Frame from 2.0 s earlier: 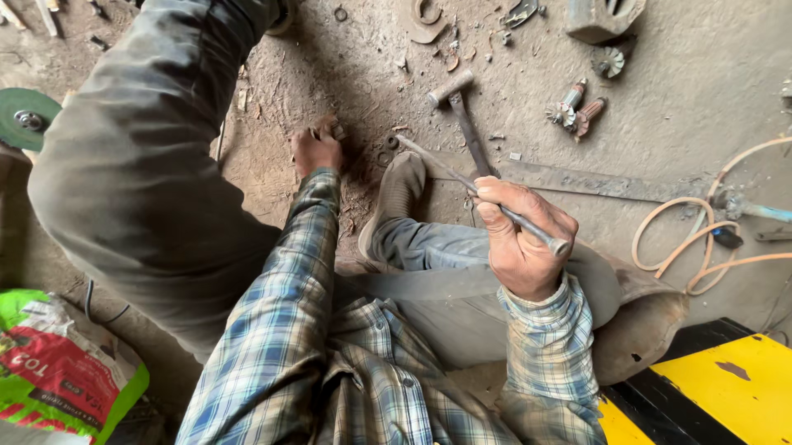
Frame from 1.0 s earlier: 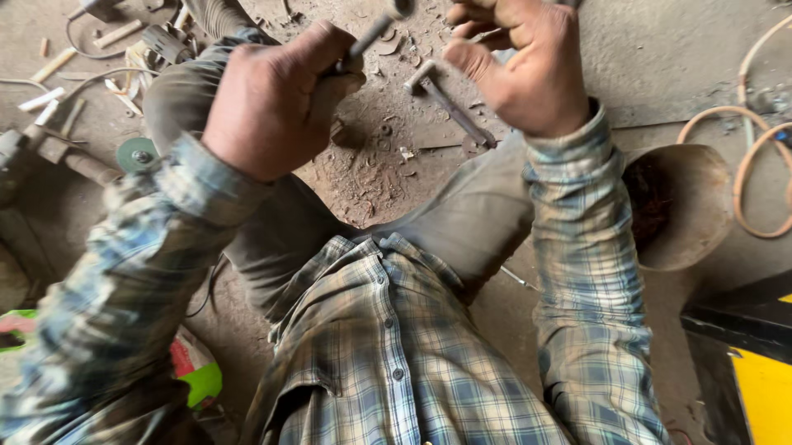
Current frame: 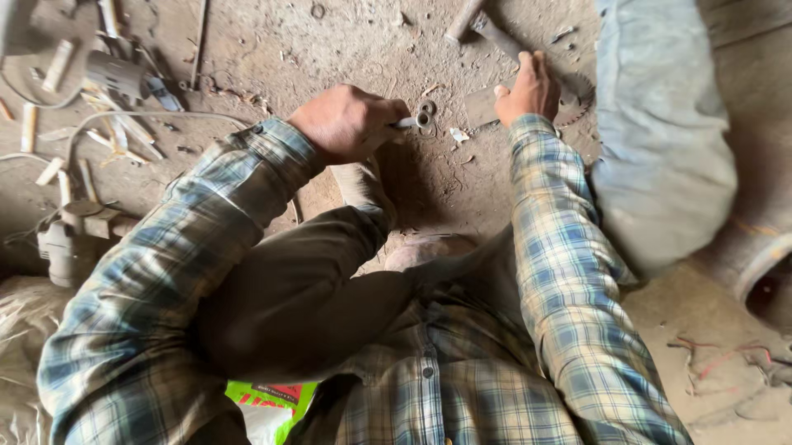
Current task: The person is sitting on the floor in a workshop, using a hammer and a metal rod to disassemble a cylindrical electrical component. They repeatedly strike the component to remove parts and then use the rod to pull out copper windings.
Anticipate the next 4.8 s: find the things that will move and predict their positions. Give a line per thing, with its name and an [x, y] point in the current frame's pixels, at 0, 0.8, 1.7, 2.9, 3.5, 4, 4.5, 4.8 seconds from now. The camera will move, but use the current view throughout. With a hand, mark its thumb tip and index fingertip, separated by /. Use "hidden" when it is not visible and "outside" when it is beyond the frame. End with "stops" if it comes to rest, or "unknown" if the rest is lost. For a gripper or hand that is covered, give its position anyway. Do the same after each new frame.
long metal rod: [390, 125] [395, 106] [401, 123] [412, 140] [401, 137] [337, 69] [312, 67] [358, 93]
metal hammer: [497, 37] [519, 54] [565, 132] [525, 194] [552, 244] [501, 164] [517, 156] [513, 152]
left hand: [406, 132]/[411, 116] [404, 113]/[403, 102] [405, 128]/[401, 120] [397, 131]/[408, 128] [391, 127]/[389, 131] [349, 57]/[351, 61] [318, 44]/[324, 43] [377, 116]/[391, 105]
right hand: [499, 85]/[529, 45] [498, 60]/[508, 57] [526, 161]/[543, 130] [488, 221]/[502, 196] [494, 242]/[510, 222] [466, 199]/[477, 174] [476, 192]/[488, 171] [475, 188]/[487, 166]

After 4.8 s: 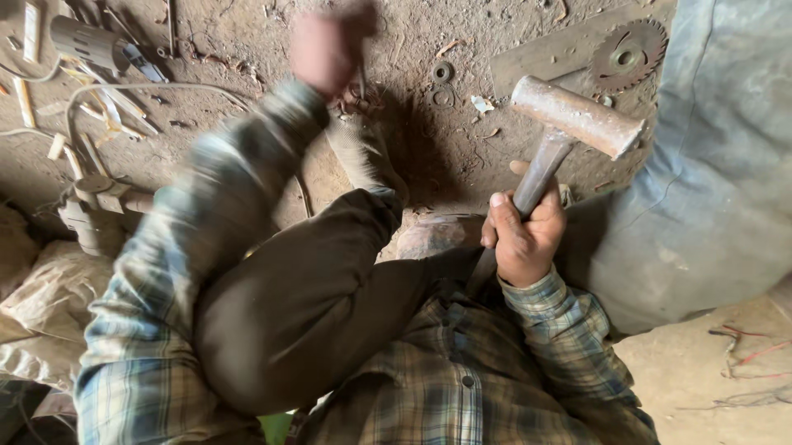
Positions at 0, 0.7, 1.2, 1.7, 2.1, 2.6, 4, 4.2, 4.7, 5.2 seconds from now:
long metal rod: [360, 56] [369, 93] [368, 99] [392, 118] [390, 109] [386, 107] [390, 118] [387, 116] [380, 110] [373, 104]
metal hammer: [548, 157] [545, 160] [533, 161] [528, 161] [523, 162] [520, 164] [594, 274] [440, 173] [438, 164] [425, 150]
left hand: [385, 83]/[402, 65] [384, 85]/[385, 76] [373, 96]/[378, 86] [390, 122]/[402, 106] [381, 113]/[396, 99] [380, 106]/[391, 93] [379, 118]/[395, 108] [368, 133]/[378, 105] [361, 117]/[368, 105] [371, 110]/[375, 101]
right hand: [498, 198]/[515, 166] [496, 200]/[511, 171] [487, 199]/[502, 170] [484, 200]/[501, 171] [481, 201]/[496, 171] [480, 201]/[494, 170] [485, 243]/[483, 224] [460, 225]/[456, 188] [463, 230]/[451, 198] [451, 220]/[445, 190]

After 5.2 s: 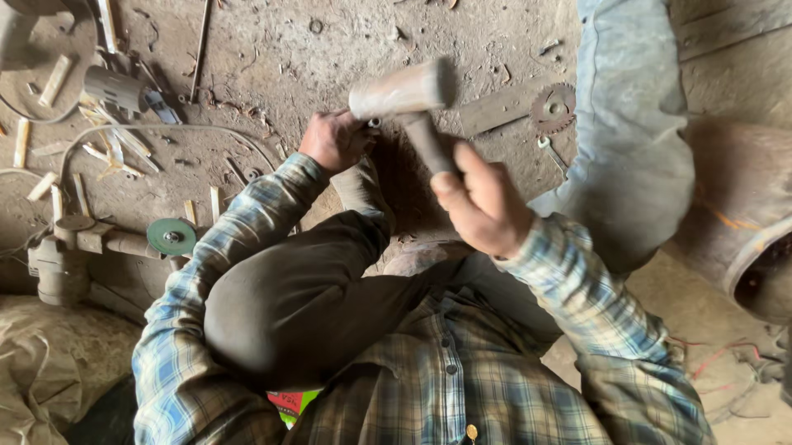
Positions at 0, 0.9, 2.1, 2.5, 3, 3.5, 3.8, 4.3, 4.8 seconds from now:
long metal rod: [369, 126] [352, 109] [322, 82] [325, 91] [324, 88] [314, 88] [331, 83] [364, 98] [307, 97]
metal hammer: [421, 130] [498, 116] [468, 120] [453, 122] [401, 62] [305, 29] outside [361, 10] [453, 45]
left hand: [366, 131]/[370, 123] [356, 109]/[362, 108] [316, 63]/[326, 67] [311, 60]/[319, 65] [322, 66]/[324, 74] [321, 88]/[322, 93] [338, 87]/[337, 93] [364, 113]/[365, 112] [322, 101]/[324, 106]
right hand: [440, 179]/[433, 165] [480, 163]/[482, 128] [450, 165]/[463, 123] [444, 162]/[455, 113] [407, 111]/[410, 34] [341, 75]/outside [343, 84]/[312, 19] [361, 92]/outside [443, 116]/[469, 27]

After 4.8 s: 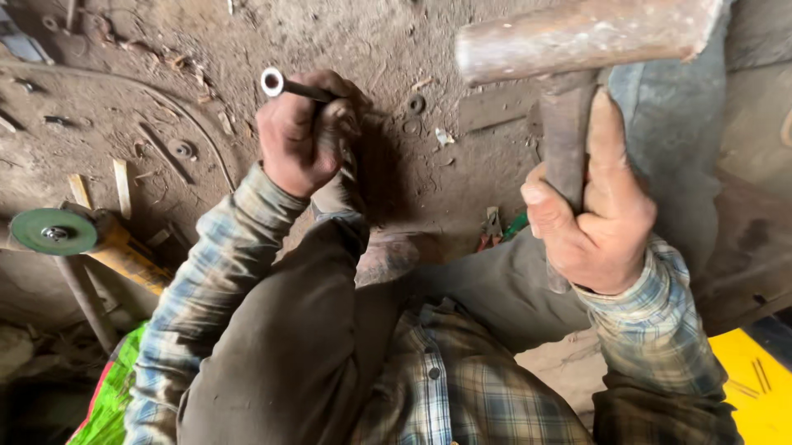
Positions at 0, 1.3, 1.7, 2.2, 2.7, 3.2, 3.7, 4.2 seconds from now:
long metal rod: [312, 93] [378, 125] [374, 126] [368, 129] [338, 110] [296, 84] [235, 47] [318, 112]
metal hammer: [567, 111] [541, 182] [481, 148] [552, 190] [514, 203] [443, 174] [498, 154] [448, 85]
left hand: [332, 100]/[336, 110] [359, 131]/[388, 113] [362, 133]/[389, 111] [359, 136]/[385, 117] [358, 144]/[377, 128] [359, 158]/[376, 133] [234, 52]/[235, 34] [319, 79]/[318, 75]
right hand: [529, 185]/[600, 102] [535, 218]/[581, 157] [518, 199]/[542, 135] [522, 211]/[553, 158] [513, 204]/[531, 174] [488, 211]/[500, 180] [505, 178]/[529, 114] [447, 148]/[456, 109]

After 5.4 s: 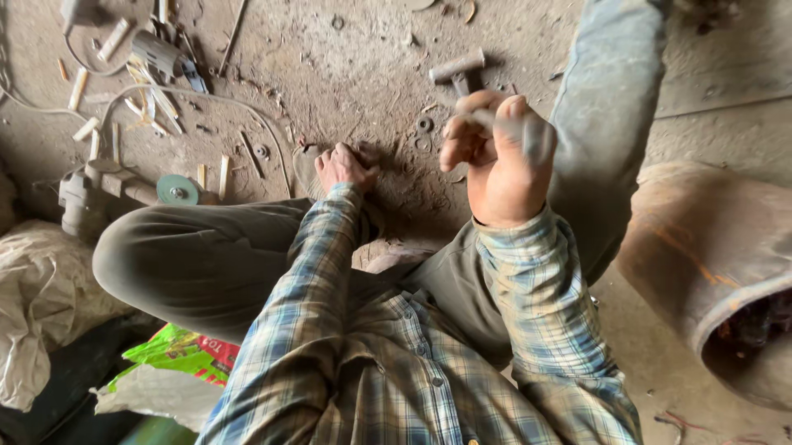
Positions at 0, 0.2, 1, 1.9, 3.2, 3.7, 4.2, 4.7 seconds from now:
long metal rod: [501, 125] [462, 113] [452, 138] [482, 318] [439, 337] [452, 358] [440, 351] [425, 357]
cylindrical motor stator with copper windings: [363, 157] [371, 144] [364, 233] [362, 244] [375, 257] [406, 236] [388, 226] [387, 226]
left hand: [376, 167]/[343, 150] [387, 158]/[350, 133] [355, 270]/[301, 228] [350, 279]/[300, 241] [372, 308]/[321, 224] [383, 277]/[397, 218] [333, 212]/[365, 215] [331, 213]/[366, 217]
right hand: [505, 99]/[469, 108] [463, 122]/[476, 74] [463, 188]/[462, 173] [504, 340]/[488, 329] [473, 356]/[440, 355] [471, 376]/[443, 356] [472, 379]/[436, 362] [446, 370]/[418, 360]

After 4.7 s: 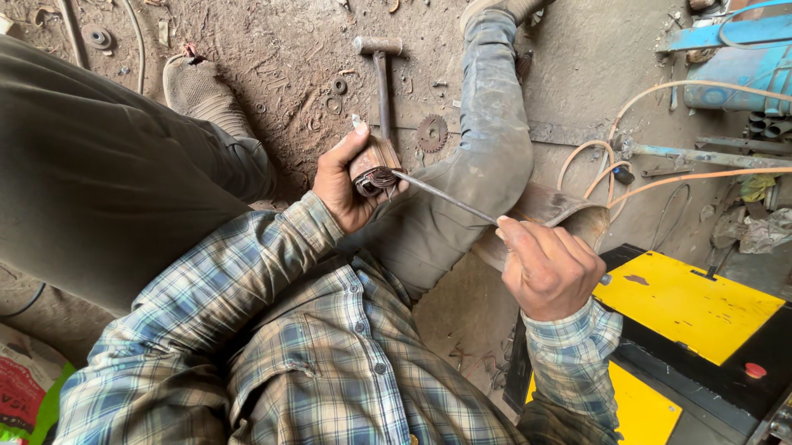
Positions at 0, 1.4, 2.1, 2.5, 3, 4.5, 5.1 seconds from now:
long metal rod: [499, 224] [499, 265] [510, 209] [492, 247] [518, 222] [494, 231] [480, 250]
cylindrical motor stator with copper windings: [374, 167] [399, 218] [396, 219] [390, 205] [389, 211] [398, 252] [400, 275]
left hand: [360, 124]/[383, 142] [400, 181]/[402, 194] [399, 183]/[395, 199] [386, 169]/[386, 195] [390, 175]/[396, 198] [416, 212]/[395, 234] [425, 247]/[419, 278]
right hand: [514, 231]/[504, 219] [502, 275]/[496, 262] [513, 204]/[507, 207] [492, 255]/[486, 246] [522, 225]/[512, 221] [492, 233]/[491, 228] [473, 257]/[484, 244]

